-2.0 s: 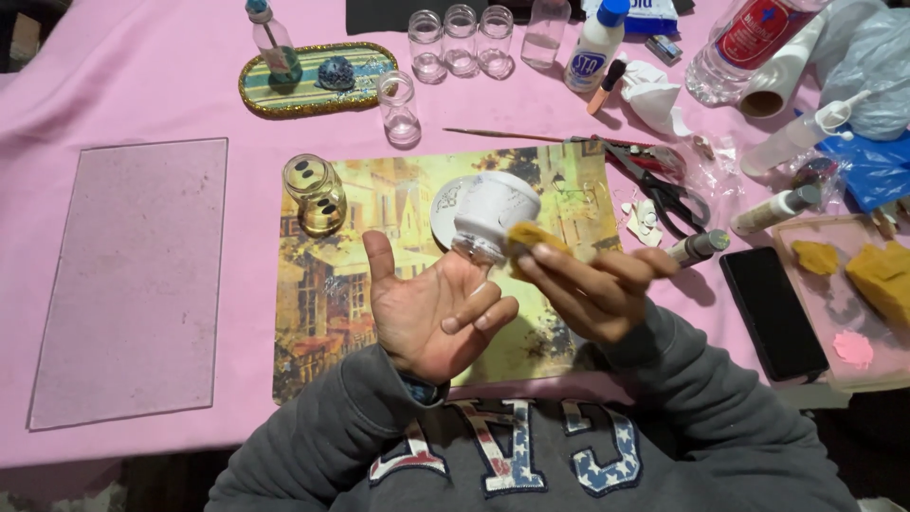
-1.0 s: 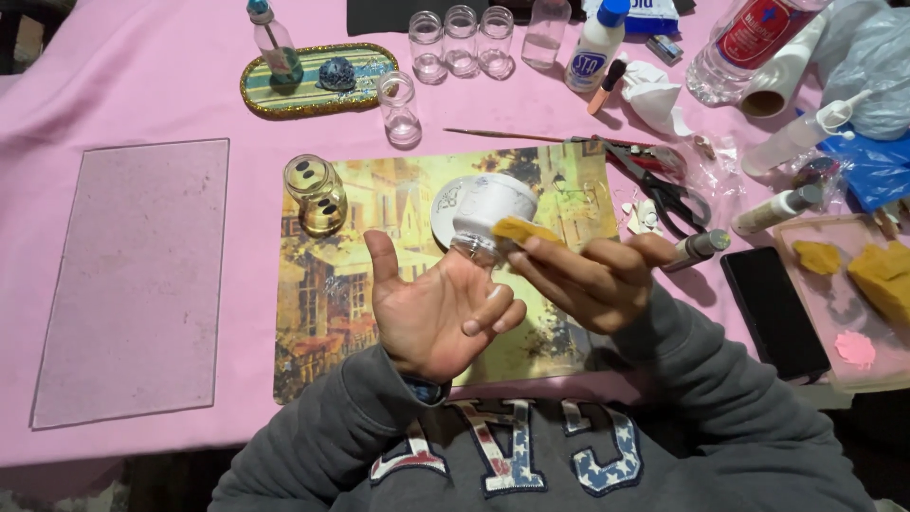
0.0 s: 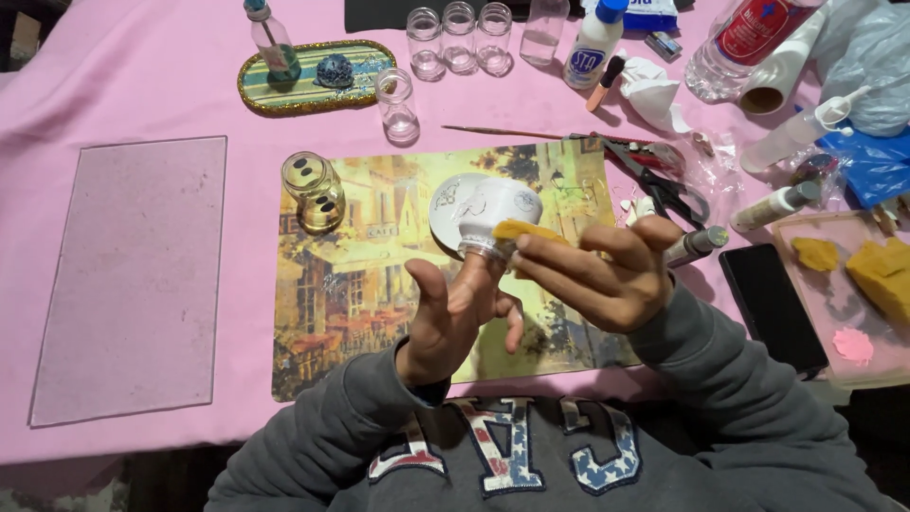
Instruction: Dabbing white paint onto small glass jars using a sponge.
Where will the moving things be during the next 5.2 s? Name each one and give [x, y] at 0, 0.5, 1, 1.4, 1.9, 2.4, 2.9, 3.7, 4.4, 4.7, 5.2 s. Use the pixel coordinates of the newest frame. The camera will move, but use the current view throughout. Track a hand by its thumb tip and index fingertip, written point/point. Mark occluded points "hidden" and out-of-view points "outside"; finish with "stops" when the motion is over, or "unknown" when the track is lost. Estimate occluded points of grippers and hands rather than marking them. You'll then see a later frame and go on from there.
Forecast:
white-painted small glass jar: [499, 218] [503, 220] [504, 223] [509, 233] [511, 238] [506, 242] [507, 235] [515, 237] [508, 232] stops
paint-stained yellow sponge piece: [523, 235] [526, 246] [524, 250] [515, 253] [516, 252] [546, 250] [512, 273] [502, 266] [513, 280] [518, 276] [570, 263]
left hand: [400, 263]/[523, 213] [509, 362]/[529, 249] [546, 403]/[503, 266] [522, 403]/[495, 275] [517, 402]/[497, 277] [524, 394]/[508, 260] [525, 392]/[505, 251] [526, 386]/[487, 274] [530, 394]/[516, 246] [538, 402]/[515, 254] [537, 394]/[492, 278]
right hand: [529, 278]/[524, 259] [531, 284]/[523, 274] [529, 292]/[525, 277] [514, 291]/[514, 283] [515, 286]/[519, 274] [536, 277]/[538, 258] [534, 297]/[542, 294] [519, 274]/[508, 251] [529, 301]/[563, 318] [546, 287]/[569, 308] [588, 264]/[598, 249]

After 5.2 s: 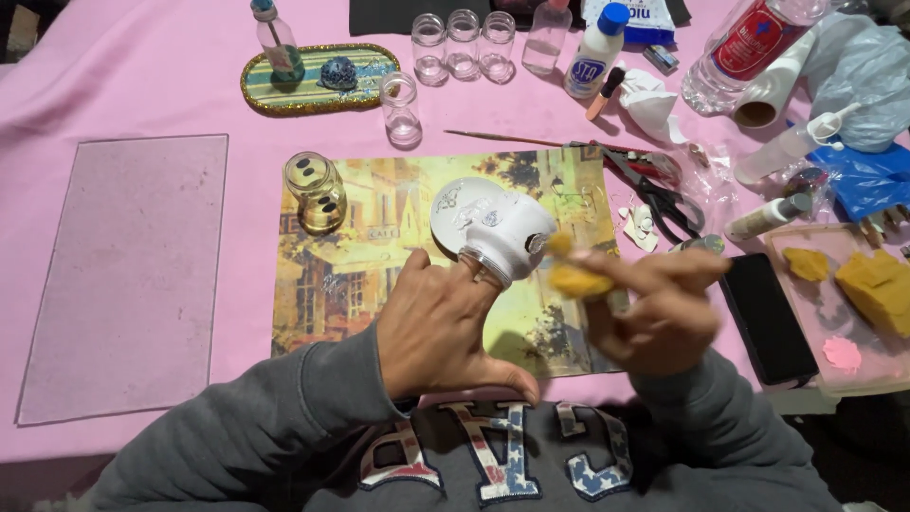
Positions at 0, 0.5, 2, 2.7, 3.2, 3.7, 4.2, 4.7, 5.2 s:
white-painted small glass jar: [509, 238] [506, 239] [514, 244] [515, 244] [503, 232] [503, 233] [490, 218] [496, 224] [504, 227]
paint-stained yellow sponge piece: [572, 270] [584, 250] [570, 299] [573, 295] [520, 249] [515, 250] [570, 258] [536, 286] [586, 304]
left hand: [537, 401]/[493, 284] [530, 402]/[502, 267] [534, 407]/[510, 272] [533, 397]/[497, 280] [521, 374]/[470, 286] [520, 373]/[470, 294] [375, 228]/[514, 211] [371, 233]/[521, 222] [373, 236]/[527, 225]
right hand: [589, 271]/[600, 257] [609, 253]/[663, 275] [591, 317]/[625, 333] [591, 303]/[629, 323] [562, 271]/[556, 263] [550, 242]/[552, 244] [604, 258]/[630, 284] [566, 306]/[590, 329] [587, 308]/[647, 341]

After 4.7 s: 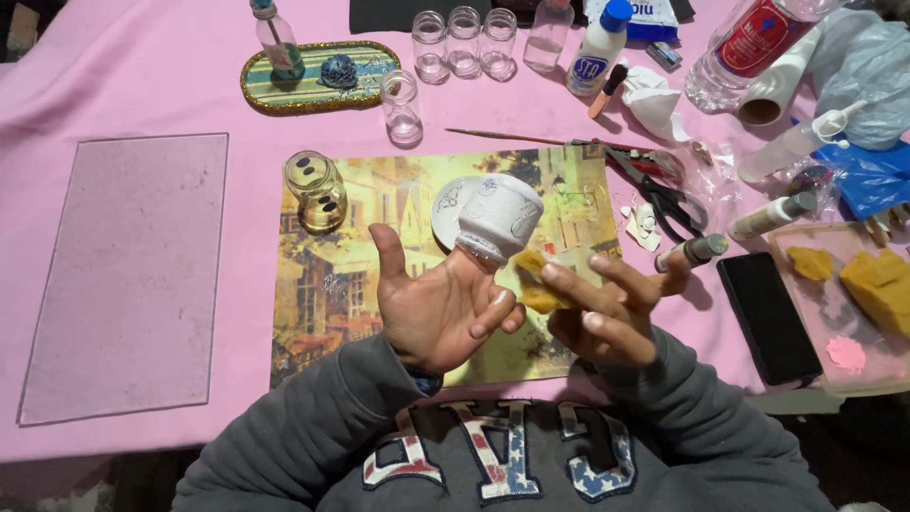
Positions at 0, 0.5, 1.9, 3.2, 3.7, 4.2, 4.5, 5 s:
paint-stained yellow sponge piece: [537, 282] [588, 300] [539, 257] [542, 275] [511, 270] [522, 270] [531, 270] [506, 263]
left hand: [372, 228]/[523, 217] [374, 231]/[528, 220] [376, 229]/[525, 226] [367, 229]/[515, 241] [369, 251]/[531, 242] [384, 276]/[524, 223] [386, 287]/[528, 223] [421, 321]/[525, 242]
right hand: [568, 301]/[592, 325] [589, 304]/[649, 337] [580, 261]/[580, 278] [537, 290]/[588, 323] [526, 288]/[539, 289] [546, 263]/[543, 264] [556, 277]/[563, 279] [528, 254]/[520, 263]

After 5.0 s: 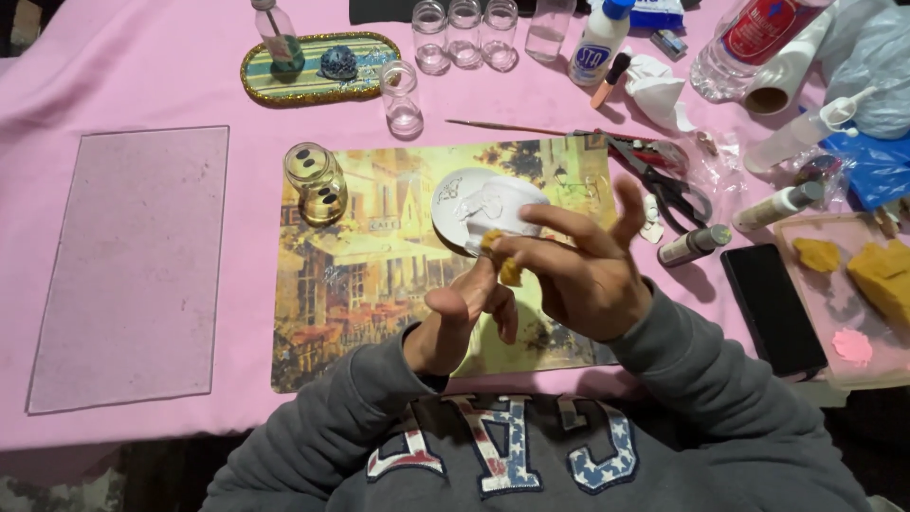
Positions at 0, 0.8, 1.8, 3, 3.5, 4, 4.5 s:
white-painted small glass jar: [505, 218] [504, 225] [479, 222] [480, 241] [491, 256] [493, 257] [485, 251]
paint-stained yellow sponge piece: [500, 256] [545, 253] [551, 249] [600, 256] [575, 290] [564, 277] [496, 202]
left hand: [415, 316]/[523, 234] [450, 318]/[530, 251] [369, 229]/[476, 232] [350, 260]/[498, 244] [369, 248]/[507, 257] [371, 243]/[502, 256] [363, 242]/[483, 250]
right hand: [523, 246]/[514, 255] [575, 258]/[589, 253] [567, 254]/[625, 249] [627, 269]/[696, 286] [627, 287]/[676, 294] [613, 255]/[582, 259] [488, 198]/[490, 166]

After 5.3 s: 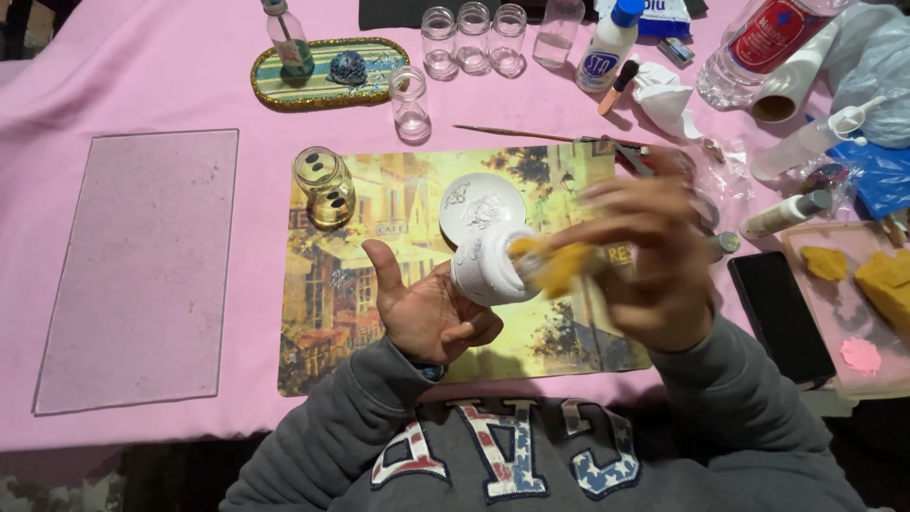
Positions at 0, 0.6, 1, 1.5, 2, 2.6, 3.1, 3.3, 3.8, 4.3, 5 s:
white-painted small glass jar: [492, 265] [500, 267] [504, 278] [500, 268] [492, 265] [497, 265] [490, 254] [485, 251] [491, 263] [503, 271] [497, 247]
paint-stained yellow sponge piece: [550, 263] [584, 246] [542, 249] [538, 301] [557, 268] [553, 242] [564, 260] [553, 263] [596, 235] [541, 256] [544, 243]
left hand: [369, 246]/[490, 275] [369, 248]/[499, 267] [379, 251]/[509, 274] [373, 248]/[500, 270] [373, 243]/[492, 267] [380, 243]/[500, 258] [375, 244]/[498, 246] [367, 251]/[492, 239] [364, 269]/[498, 248] [385, 277]/[515, 271] [400, 288]/[513, 236]
right hand: [578, 259]/[576, 240] [607, 243]/[662, 191] [570, 234]/[580, 183] [566, 292]/[555, 287] [583, 264]/[597, 228] [572, 237]/[578, 199] [596, 264]/[599, 251] [581, 273]/[586, 254] [619, 241]/[671, 204] [561, 255]/[571, 218] [568, 247]/[568, 225]

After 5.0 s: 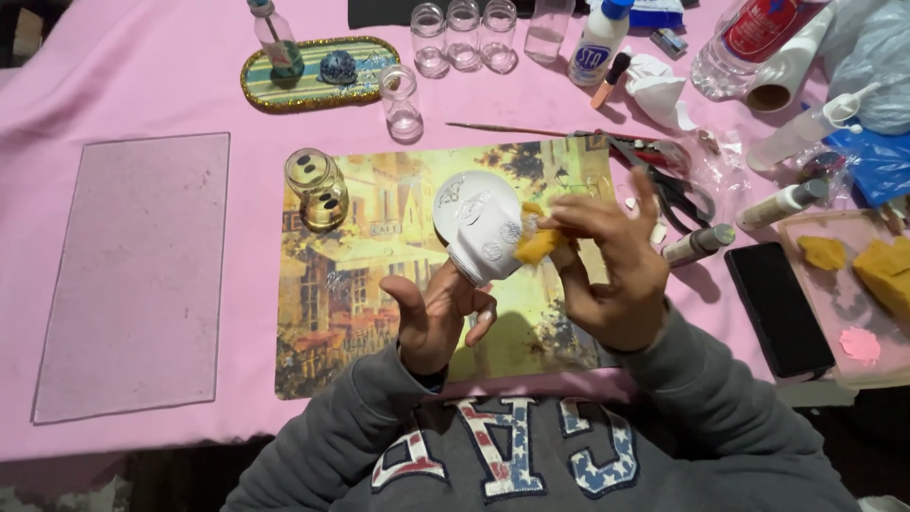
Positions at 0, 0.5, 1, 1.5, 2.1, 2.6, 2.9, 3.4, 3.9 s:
white-painted small glass jar: [488, 242] [484, 237] [484, 238] [469, 242] [477, 241] [479, 242] [487, 245] [476, 116] hidden
paint-stained yellow sponge piece: [535, 236] [549, 228] [551, 235] [610, 214] [596, 229] [597, 242] [597, 244] [617, 248] [630, 228]
left hand: [390, 286]/[505, 230] [385, 303]/[500, 225] [465, 345]/[507, 269] [380, 204]/[490, 241] [468, 172]/[491, 244] [465, 217]/[465, 231] [469, 222]/[477, 233] [431, 86]/[443, 88] outside
right hand: [560, 240]/[558, 218] [558, 226]/[583, 201] [574, 243]/[589, 208] [625, 211]/[648, 179] [607, 240]/[599, 207] [610, 252]/[597, 219] [610, 254]/[597, 220] [629, 255]/[621, 224] [643, 237]/[632, 206]

